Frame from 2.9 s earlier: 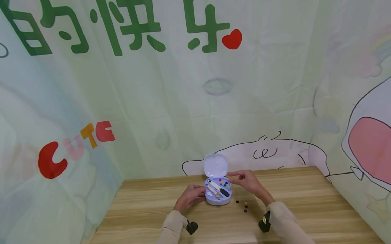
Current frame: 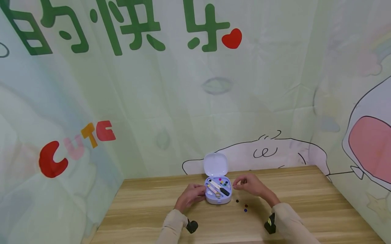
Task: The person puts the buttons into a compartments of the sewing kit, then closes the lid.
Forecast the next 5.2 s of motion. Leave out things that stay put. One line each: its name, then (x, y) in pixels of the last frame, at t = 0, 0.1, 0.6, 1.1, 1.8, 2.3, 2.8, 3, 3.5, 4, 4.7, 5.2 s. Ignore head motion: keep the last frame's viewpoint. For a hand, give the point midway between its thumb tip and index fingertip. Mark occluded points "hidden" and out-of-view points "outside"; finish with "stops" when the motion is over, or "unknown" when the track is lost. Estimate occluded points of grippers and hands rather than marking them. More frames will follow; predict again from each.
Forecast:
beige button: (234, 186) (232, 184) (227, 181) hidden hidden hidden hidden hidden hidden hidden hidden hidden
dark red button: (246, 205) (246, 205) (246, 205) (246, 205) (246, 205) (246, 205) (246, 204) (245, 203) (239, 193) (230, 184) (227, 183) (227, 183)
right hand: (226, 185) (224, 184) (220, 181) (226, 182) (236, 199) (237, 203) (238, 203) (238, 202) (231, 191) (222, 182) (224, 179) (231, 192)

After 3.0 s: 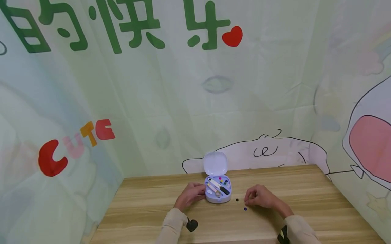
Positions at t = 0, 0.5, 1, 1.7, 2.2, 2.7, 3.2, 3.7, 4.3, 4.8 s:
dark red button: (245, 202) (239, 192) (230, 183) (227, 182) (227, 182) (227, 182) (227, 182) (227, 182) (227, 182) hidden
black button: (237, 199) (237, 199) (237, 199) (237, 199) (237, 199) (237, 199) (236, 199) (235, 195) (229, 182) (226, 179)
right hand: (237, 201) (231, 190) (222, 181) (224, 178) (230, 191) (229, 197) (229, 199) (228, 193) (221, 180) (218, 177)

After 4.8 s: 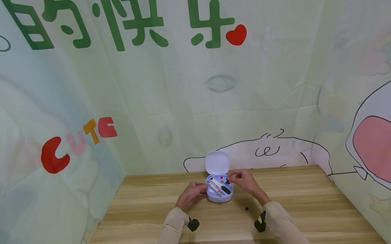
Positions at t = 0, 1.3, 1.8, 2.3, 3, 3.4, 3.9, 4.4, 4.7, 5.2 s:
dark blue button: (247, 208) (247, 208) (247, 208) (245, 207) (246, 206) (241, 194) (233, 183) (230, 180) stops
right hand: (220, 177) (234, 197) (236, 205) (237, 206) (237, 203) (232, 193) (225, 183) (222, 177) (222, 175) (224, 166)

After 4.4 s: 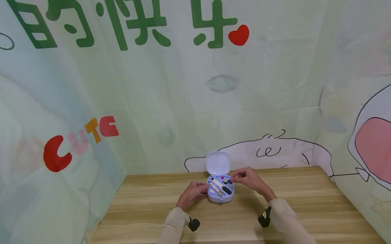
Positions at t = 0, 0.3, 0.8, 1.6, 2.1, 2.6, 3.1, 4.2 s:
white sewing kit lid: (218, 163) (218, 163) (218, 163) (218, 163) (219, 167) (219, 175) (220, 182) (220, 184)
right hand: (223, 178) (223, 176) (225, 167) (221, 158) (223, 161) (222, 175) (222, 182) (222, 186)

